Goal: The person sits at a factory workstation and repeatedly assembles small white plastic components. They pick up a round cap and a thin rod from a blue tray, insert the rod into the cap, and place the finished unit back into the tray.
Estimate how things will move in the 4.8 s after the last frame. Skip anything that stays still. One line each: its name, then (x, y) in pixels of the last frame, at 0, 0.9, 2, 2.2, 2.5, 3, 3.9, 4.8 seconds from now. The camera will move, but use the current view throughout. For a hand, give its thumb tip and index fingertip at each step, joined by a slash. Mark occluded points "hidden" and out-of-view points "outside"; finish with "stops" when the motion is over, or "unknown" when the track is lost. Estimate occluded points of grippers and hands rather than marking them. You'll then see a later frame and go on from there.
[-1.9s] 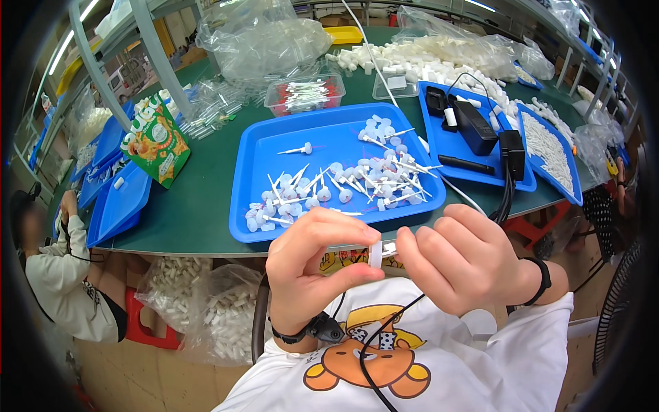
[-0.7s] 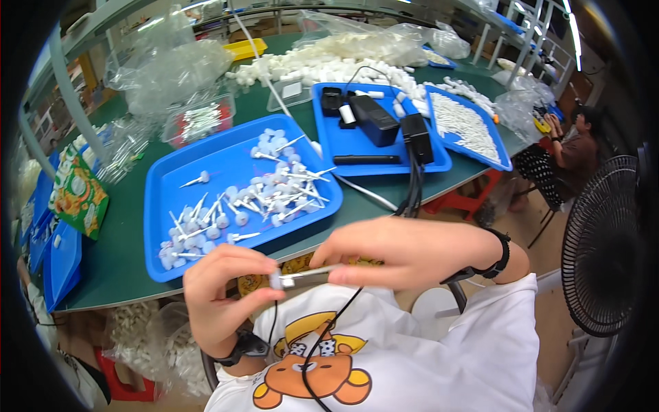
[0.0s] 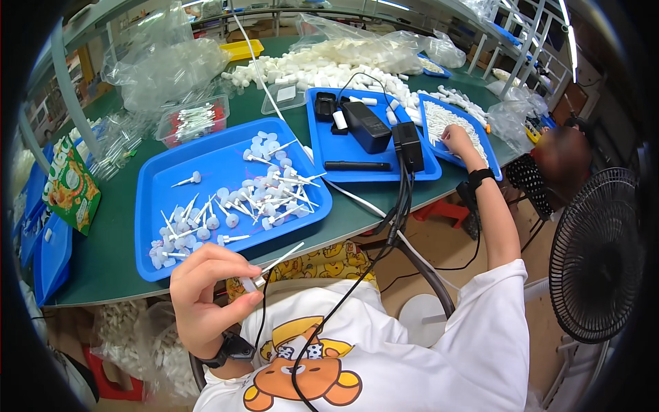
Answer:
round translucent plastic cap: (248, 284) (245, 281) (267, 283) (268, 287) (271, 288) (273, 286) (277, 282) (285, 283)
thin white rod with red wires: (280, 261) (289, 274) (290, 283) (291, 286) (295, 289) (297, 290) (295, 281) (305, 277)
white plastic sleeve tube: hidden (334, 252) (302, 280) (305, 283) (321, 285) (314, 289) (310, 276) (314, 275)
left hand: (259, 295)/(251, 269) (258, 297)/(236, 268) (281, 299)/(262, 266) (283, 301)/(265, 270) (287, 304)/(268, 272) unknown
right hand: (445, 140)/(443, 138) (347, 252)/(339, 243) (314, 278)/(309, 267) (314, 282)/(309, 271) (315, 290)/(310, 277) (314, 290)/(310, 282) (320, 277)/(316, 265) (312, 280)/(312, 267)

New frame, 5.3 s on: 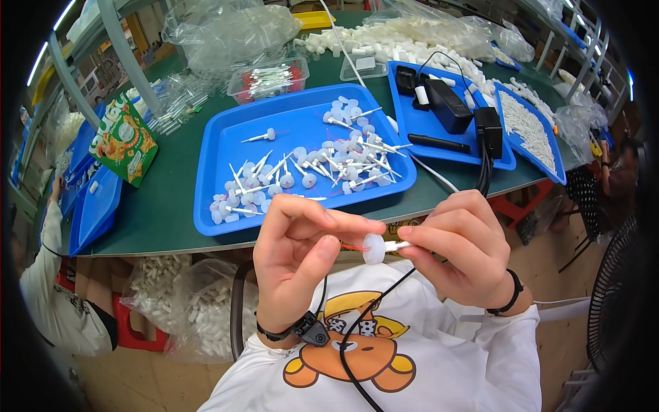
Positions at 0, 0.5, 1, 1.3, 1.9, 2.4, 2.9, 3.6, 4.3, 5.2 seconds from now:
round translucent plastic cap: (374, 248) (372, 256) (365, 261) (366, 267) (371, 262) (366, 261) (355, 253) hidden hidden hidden
thin white rod with red wires: (392, 246) (390, 254) (385, 256) (384, 261) (389, 261) (385, 259) (375, 254) hidden hidden hidden
white plastic sleeve tube: (404, 245) (404, 252) (403, 252) (398, 260) hidden hidden (392, 257) hidden hidden hidden
left hand: (331, 240)/(325, 220) (355, 314)/(352, 232) (373, 280)/(368, 246) (372, 282)/(366, 250) (385, 287)/(366, 240) (381, 288)/(360, 238) (372, 281)/(347, 232) (231, 190)/(225, 178) (209, 208)/(214, 200) (204, 191)/(196, 193)
right hand: (403, 249)/(410, 232) (404, 253)/(411, 235) (404, 257)/(412, 239) (403, 261)/(411, 247) (391, 270)/(404, 253) (390, 268)/(402, 251) (401, 261)/(410, 246) (371, 132)/(375, 124) (311, 69)/(312, 71) (286, 64)/(284, 63)

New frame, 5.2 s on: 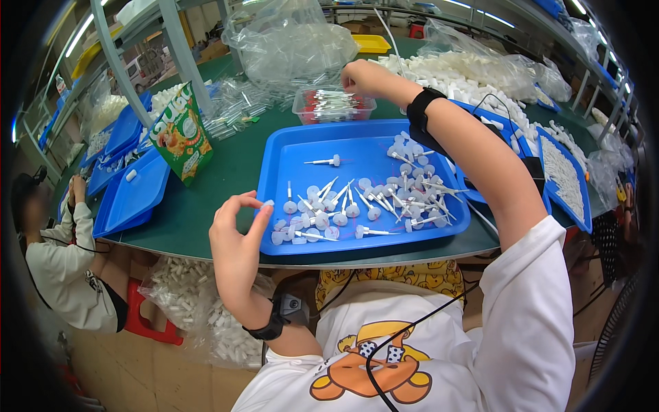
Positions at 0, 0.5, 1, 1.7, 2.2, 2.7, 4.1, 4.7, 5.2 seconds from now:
round translucent plastic cap: (268, 205) (343, 223) (403, 248) (432, 269) (431, 266) (435, 284) (423, 286) (395, 242) (387, 245)
thin white rod with red wires: hidden (364, 62) (528, 248) (523, 275) (511, 289) (483, 293) (467, 281) (426, 243) (424, 243)
left hand: (267, 207)/(257, 207) (353, 234)/(333, 207) (410, 268)/(396, 230) (425, 295)/(431, 249) (424, 293)/(431, 245) (427, 307)/(440, 265) (423, 297)/(427, 264) (395, 248)/(390, 219) (390, 259)/(384, 228)
right hand: (350, 89)/(348, 87) (358, 72)/(353, 76) (504, 261)/(506, 240) (502, 286)/(503, 266) (470, 296)/(488, 277) (453, 296)/(463, 281) (438, 291)/(442, 277) (557, 167)/(557, 161) (545, 182)/(546, 179)

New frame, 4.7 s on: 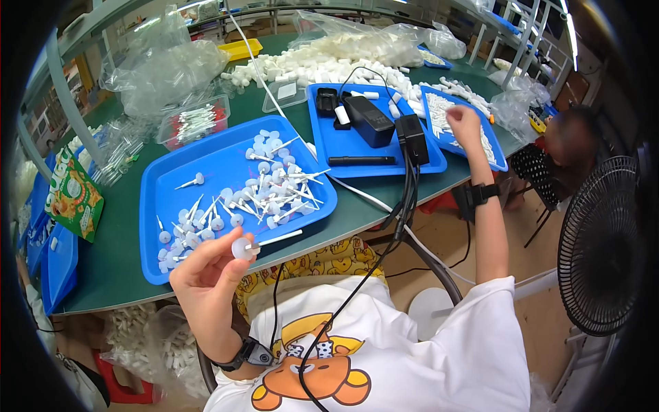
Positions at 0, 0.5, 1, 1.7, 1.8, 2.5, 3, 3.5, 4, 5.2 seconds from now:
round translucent plastic cap: (242, 248) (235, 254) (239, 264) (255, 277) (255, 277) (279, 285) (285, 277) (288, 287) (289, 293) (281, 289)
thin white rod with red wires: (276, 240) (272, 241) (277, 242) (296, 258) (296, 257) (302, 273) (307, 276) (310, 281) (309, 282) (301, 282)
white plastic sleeve tube: hidden hidden hidden (338, 241) (338, 241) (324, 265) (321, 274) stops
left hand: (242, 254)/(233, 227) (242, 265)/(227, 238) (251, 279)/(229, 250) (270, 294)/(249, 260) (270, 294)/(250, 260) (291, 300)/(278, 265) (299, 296)/(292, 284) (303, 306)/(284, 272) (300, 307)/(284, 281) (292, 305)/(277, 275)
right hand: (444, 116)/(442, 110) (439, 133)/(439, 131) (440, 111)/(442, 106) (349, 246)/(340, 234) (349, 245)/(340, 233) (336, 266)/(330, 253) (328, 274)/(326, 265) (328, 278)/(328, 269) (329, 285)/(322, 267) (337, 279)/(329, 266)

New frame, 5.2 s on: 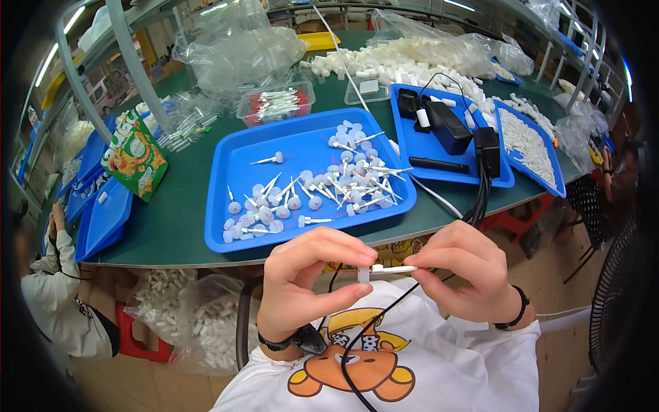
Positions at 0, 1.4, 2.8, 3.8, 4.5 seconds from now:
round translucent plastic cap: (364, 274) (381, 274) hidden hidden hidden
thin white rod with red wires: (383, 270) (398, 274) hidden hidden hidden
left hand: (368, 292)/(365, 259) (386, 291)/(385, 259) (216, 216)/(216, 212) (232, 231)/(235, 225) (196, 203)/(195, 198)
right hand: (414, 274)/(415, 259) (400, 279)/(408, 267) (330, 113)/(337, 102) (296, 99)/(294, 97) (299, 96)/(297, 93)

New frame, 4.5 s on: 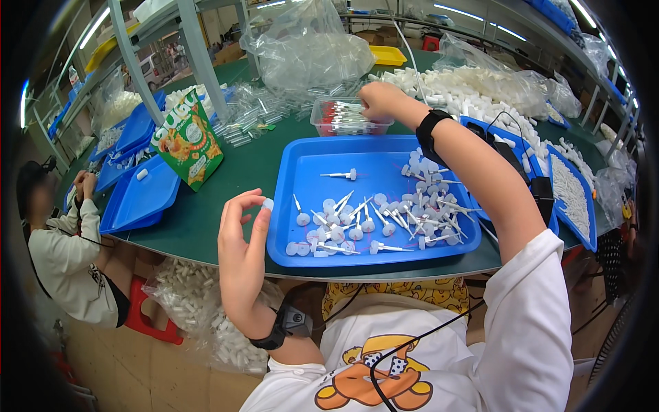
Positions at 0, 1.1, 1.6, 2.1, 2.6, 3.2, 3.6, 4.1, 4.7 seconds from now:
round translucent plastic cap: (268, 205) (288, 198) (294, 197) (319, 209) (380, 274) (396, 272) (414, 274) (423, 273) (428, 280)
thin white rod with red wires: hidden hidden (353, 96) (374, 138) (427, 282) (433, 274) (433, 275) (438, 268) (442, 276)
left hand: (265, 209)/(262, 203) (287, 202)/(291, 187) (293, 201)/(296, 187) (307, 212)/(321, 188) (359, 292)/(384, 245) (391, 288)/(404, 254) (412, 291)/(417, 254) (420, 285)/(429, 258) (426, 286)/(435, 266)
right hand: (371, 111)/(369, 107) (352, 108)/(352, 105) (358, 98)/(354, 97) (392, 124)/(383, 119) (458, 298)/(447, 276) (473, 296)/(463, 272) (465, 280)/(459, 259) (456, 278)/(456, 264) (452, 284)/(447, 282)

